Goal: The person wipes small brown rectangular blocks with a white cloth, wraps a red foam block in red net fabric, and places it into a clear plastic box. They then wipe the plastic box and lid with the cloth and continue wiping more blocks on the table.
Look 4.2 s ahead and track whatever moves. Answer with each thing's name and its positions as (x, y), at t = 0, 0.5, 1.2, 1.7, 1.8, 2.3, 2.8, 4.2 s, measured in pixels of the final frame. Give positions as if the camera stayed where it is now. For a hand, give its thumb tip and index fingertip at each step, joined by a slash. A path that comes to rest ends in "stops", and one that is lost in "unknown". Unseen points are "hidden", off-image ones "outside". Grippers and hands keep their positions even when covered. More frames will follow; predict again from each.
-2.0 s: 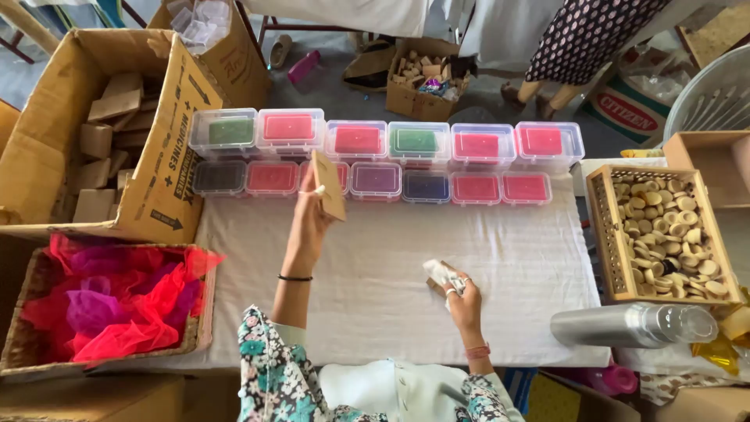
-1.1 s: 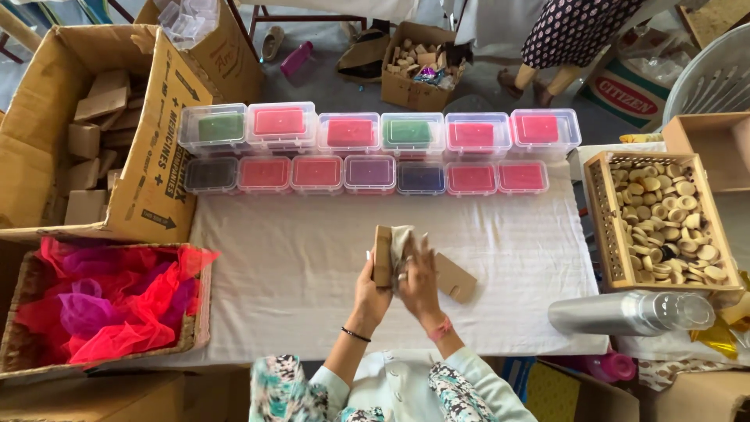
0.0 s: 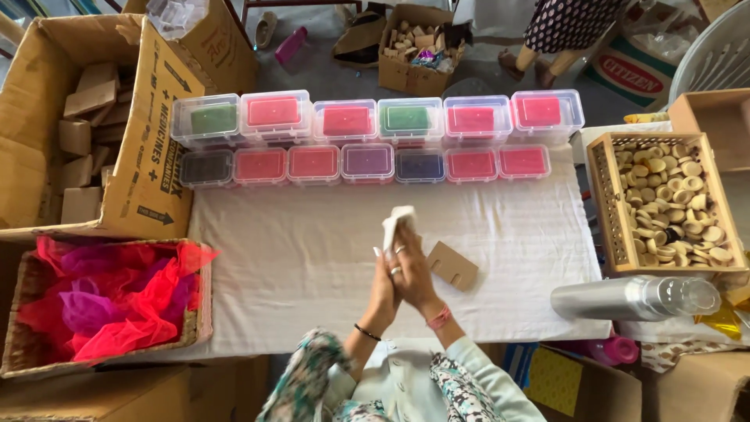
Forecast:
small brown rectangular block: (391, 252) (406, 263) (387, 259) (384, 255) (383, 256) (378, 261) (389, 261) (368, 257)
white wiping cloth: (398, 224) (408, 228) (398, 243) (375, 238) (377, 223) (368, 239) (399, 211) (394, 254)
left hand: (378, 253)/(404, 252) (396, 256)/(399, 255) (384, 247)/(385, 240) (373, 240)/(393, 229) (380, 248)/(409, 237) (367, 249)/(395, 239) (381, 246)/(389, 254) (354, 243)/(359, 242)
right hand: (391, 258)/(390, 232) (431, 242)/(416, 241) (405, 262)/(397, 259) (379, 272)/(378, 244) (387, 251)/(385, 223) (380, 260)/(377, 233) (412, 222)/(404, 221) (405, 263)/(395, 244)

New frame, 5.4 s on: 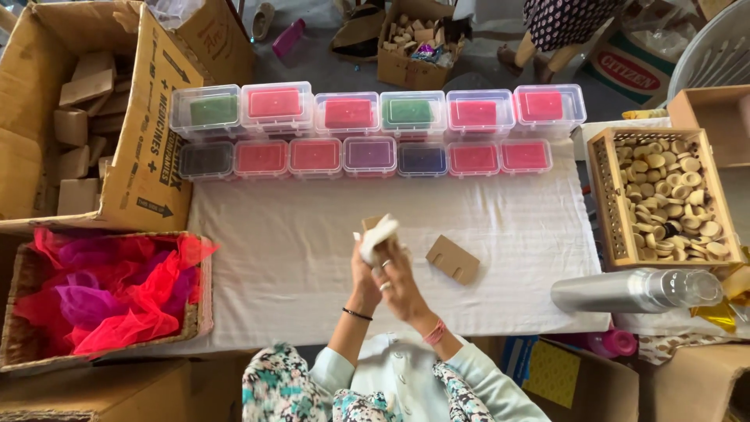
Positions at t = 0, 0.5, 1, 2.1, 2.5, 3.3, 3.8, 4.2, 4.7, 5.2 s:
small brown rectangular block: (373, 237) (367, 235) (382, 244) (378, 259) (367, 252) (370, 277) (404, 277) (397, 275) (398, 261) (403, 261)
small brown rectangular block: (452, 259) (452, 259) (452, 259) (452, 259) (452, 259) (451, 255) (421, 252) (404, 263) (413, 263) (410, 259)
white wiping cloth: (377, 238) (380, 240) (383, 219) (385, 228) (387, 245) (438, 298) stops
left hand: (359, 236)/(385, 229) (350, 231)/(371, 224) (375, 240)/(388, 250) (365, 243)/(379, 226) (342, 236)/(373, 230) (353, 251)/(369, 263) (388, 259)/(401, 255) (383, 252)/(405, 254) (387, 250)/(412, 254) (396, 254)/(416, 250)
right hand: (383, 264)/(387, 237) (390, 273)/(387, 240) (384, 253)/(384, 223) (385, 264)/(386, 235) (397, 271)/(394, 253) (454, 265)/(466, 248) (436, 269)/(431, 252) (429, 282)/(410, 265) (409, 300)/(417, 236) (405, 292)/(418, 228)

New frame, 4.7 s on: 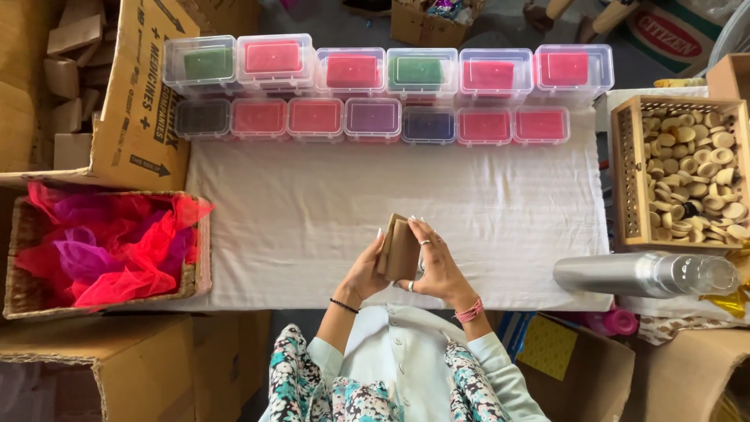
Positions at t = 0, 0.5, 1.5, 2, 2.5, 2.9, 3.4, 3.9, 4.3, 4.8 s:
small brown rectangular block: (390, 245) (395, 245) (386, 231) (392, 248) (395, 226) (404, 248) (394, 235) (373, 223) (384, 227) (387, 243)
small brown rectangular block: (403, 250) (401, 246) (389, 231) (393, 248) (396, 225) (406, 248) (397, 235) (373, 222) (384, 226) (388, 242)
white wiping cloth: (427, 288) (427, 288) (426, 224) (392, 204) (395, 235) (431, 214) (408, 220) (393, 239) (409, 246) (406, 233)
left hand: (379, 233)/(405, 238) (387, 238)/(409, 234) (374, 228)/(389, 223) (385, 236)/(393, 221) (383, 239)/(403, 237) (389, 245)/(410, 232) (377, 232)/(400, 234) (360, 225)/(369, 226) (372, 228)/(379, 220) (382, 241)/(392, 233)
right hand: (399, 285)/(410, 220) (396, 277)/(411, 212) (426, 240)/(441, 215) (401, 245)/(390, 218) (397, 233)/(390, 222) (430, 203)/(429, 193) (419, 223)/(420, 210) (406, 253)/(400, 234) (395, 249)/(402, 228) (405, 256)/(399, 236)

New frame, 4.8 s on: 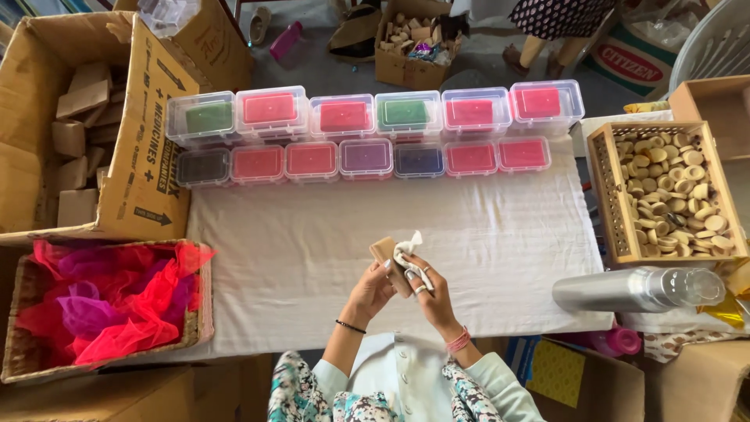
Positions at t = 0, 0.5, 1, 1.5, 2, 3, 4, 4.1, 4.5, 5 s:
small brown rectangular block: (391, 265) (410, 290) (379, 255) (389, 265) (394, 266) (379, 257) (388, 257) (390, 255) (416, 238) (420, 241)
small brown rectangular block: (393, 264) (411, 290) (379, 255) (391, 265) (394, 266) (379, 257) (388, 257) (390, 255) (416, 238) (420, 241)
white wiping cloth: (409, 254) (396, 258) (397, 254) (409, 265) (412, 257) (399, 270) (464, 263) stops
left hand: (387, 263)/(397, 255) (402, 278)/(417, 280) (376, 256)/(391, 255) (382, 264)/(392, 251) (388, 263)/(393, 256) (368, 252)/(376, 251) (383, 254)/(384, 252) (382, 255)/(382, 252) (316, 296)/(313, 284) (142, 322)/(102, 317)
right hand: (410, 277)/(403, 257) (405, 254)/(401, 246) (403, 285)/(392, 258) (410, 264)/(408, 240) (411, 263)/(411, 234) (405, 280)/(401, 248) (388, 280)/(397, 241) (387, 279)/(395, 241) (411, 258)/(424, 226) (395, 306)/(402, 275)

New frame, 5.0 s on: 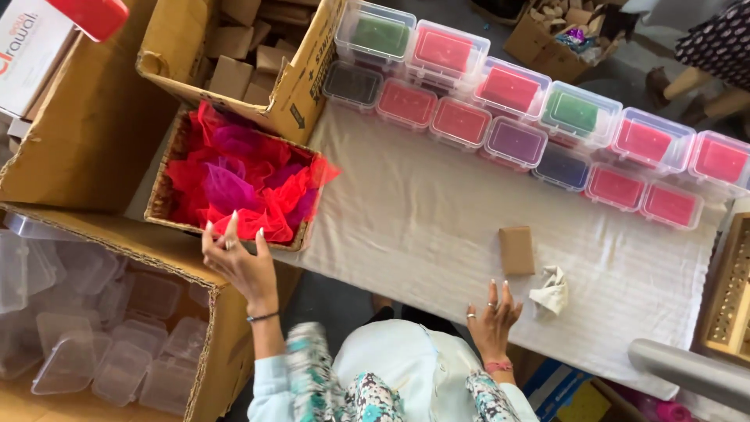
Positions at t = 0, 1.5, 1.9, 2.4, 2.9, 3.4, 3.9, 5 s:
red net fabric piece: (252, 218) (445, 273) (441, 269) (477, 262) (466, 244) (523, 207) (464, 233) (471, 241)
left hand: (260, 234)/(234, 216) (438, 290)/(431, 267) (419, 266)/(415, 261) (448, 231)/(440, 225) (436, 247)/(441, 235) (495, 188)/(484, 146) (414, 252)/(419, 231) (468, 292)/(484, 253)
right hand: (468, 306)/(492, 282) (504, 302)/(497, 298) (491, 305)/(497, 297) (555, 265)/(542, 270) (526, 273)/(517, 268) (610, 239)/(657, 221) (508, 278)/(511, 262) (519, 265)/(536, 252)

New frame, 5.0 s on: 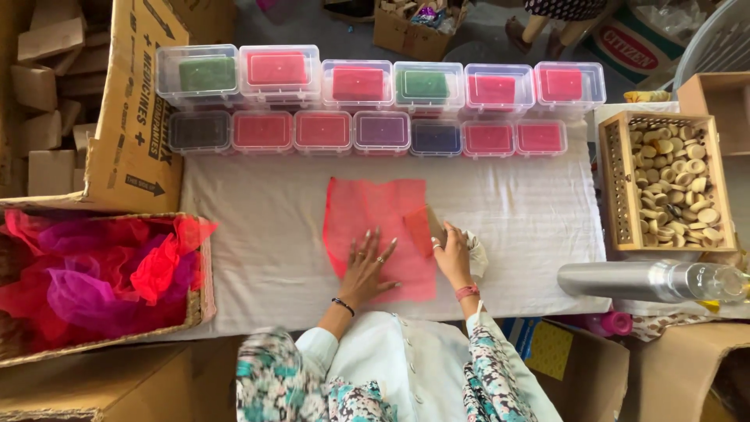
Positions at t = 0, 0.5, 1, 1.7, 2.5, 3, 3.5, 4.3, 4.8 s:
small brown rectangular block: (425, 229) (430, 225) (405, 237) (376, 246) (381, 250) stops
small brown rectangular block: (425, 229) (430, 225) (405, 237) (376, 246) (381, 250) stops
left hand: (395, 284)/(395, 241) (399, 281)/(391, 238) (390, 286)/(369, 238) (358, 283)/(349, 274) (359, 259)/(355, 247) (344, 310)/(341, 281) (328, 300)/(332, 296) (330, 248)/(327, 248) (340, 244)/(325, 233)
right hand: (434, 239)/(445, 221) (430, 238)/(437, 226) (417, 247)/(420, 227) (390, 249)/(388, 225) (392, 269)/(402, 232) (410, 302)/(406, 270) (434, 289)/(432, 282) (425, 239)/(427, 244) (428, 234)/(430, 240)

